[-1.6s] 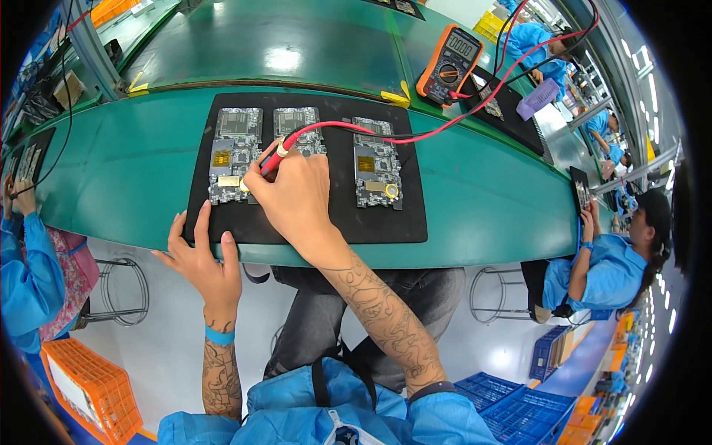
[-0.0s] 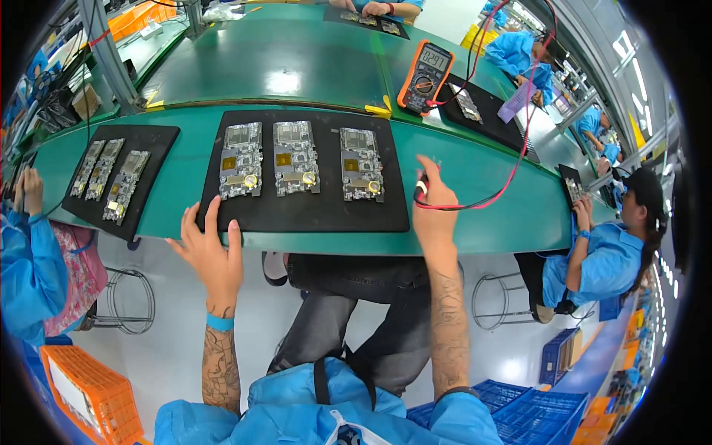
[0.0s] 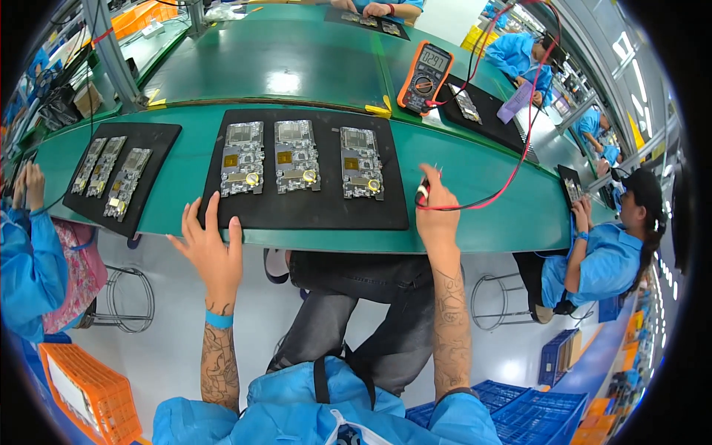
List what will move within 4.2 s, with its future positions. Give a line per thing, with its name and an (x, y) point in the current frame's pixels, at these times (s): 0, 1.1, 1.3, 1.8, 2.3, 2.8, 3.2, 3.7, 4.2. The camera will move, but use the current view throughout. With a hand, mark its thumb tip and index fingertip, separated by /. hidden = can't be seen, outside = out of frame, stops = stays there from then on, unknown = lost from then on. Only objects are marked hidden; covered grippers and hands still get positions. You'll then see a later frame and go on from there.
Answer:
red and black multimeter probes: (424, 189) (363, 88) (382, 135) (381, 176) (388, 180) (435, 187) (410, 212) (439, 189) (434, 187)
black tray with three circuit boards: (307, 170) (292, 72) stops
black tray with three circuit boards: (121, 176) (121, 176) (121, 176) (114, 187) (276, 169) (327, 178) (325, 178) stops
grey circuit board with coin cell: (88, 166) (88, 166) (88, 166) (81, 175) (215, 156) (266, 168) (268, 164) stops
grey circuit board with coin cell: (127, 184) (127, 184) (127, 184) (119, 199) (329, 175) (385, 186) (381, 184) (374, 171) (374, 171)
left hand: (232, 222)/(215, 196) (224, 87)/(218, 70) (173, 135)/(175, 120) (72, 189)/(70, 189) (206, 205)/(183, 181) (269, 203)/(242, 170) (275, 197)/(263, 160) (277, 194)/(262, 154) (275, 194)/(262, 154)
right hand: (410, 188)/(411, 168) (363, 86)/(364, 71) (381, 133)/(373, 112) (386, 183)/(377, 164) (385, 178)/(383, 162) (425, 177)/(429, 151) (387, 230)/(398, 200) (418, 184)/(423, 162) (416, 182)/(418, 184)

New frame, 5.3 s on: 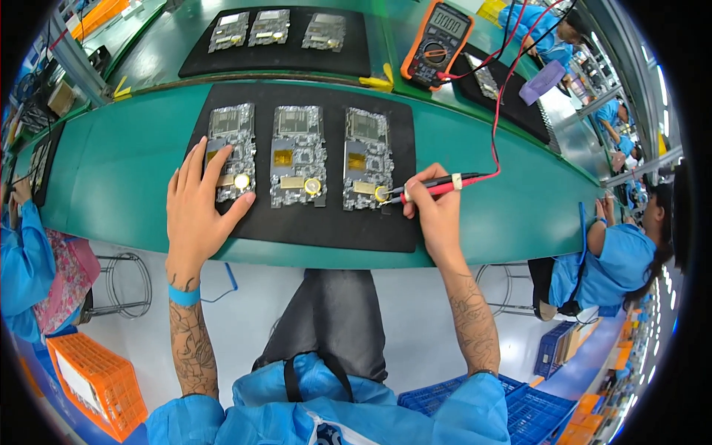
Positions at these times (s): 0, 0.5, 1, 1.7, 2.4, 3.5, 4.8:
red and black multimeter probes: (434, 187) (432, 184) (432, 186) (435, 188) (364, 161) (361, 163) (283, 147)
right hand: (410, 181)/(413, 185) (409, 180)/(412, 183) (409, 181)/(404, 181) (415, 178)/(413, 178) (338, 162)/(338, 164) (330, 168)/(334, 170) (257, 158)/(263, 161)

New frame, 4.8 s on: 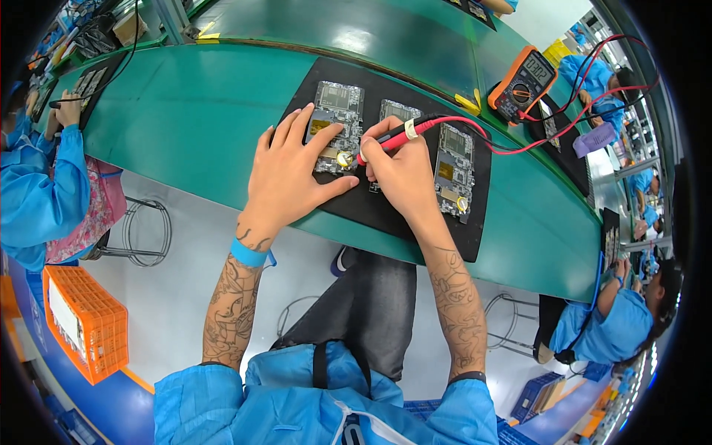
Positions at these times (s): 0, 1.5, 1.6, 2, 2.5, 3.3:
red and black multimeter probes: (392, 139) (383, 141) (382, 141) (381, 141) (378, 142) (485, 211)
grey circuit board with coin cell: (454, 171) (454, 171) (454, 171) (454, 171) (454, 171) (486, 183)
right hand: (366, 142)/(367, 146) (359, 144)/(364, 146) (360, 144)/(365, 146) (358, 144)/(363, 146) (357, 146)/(362, 147) (484, 185)/(493, 160)

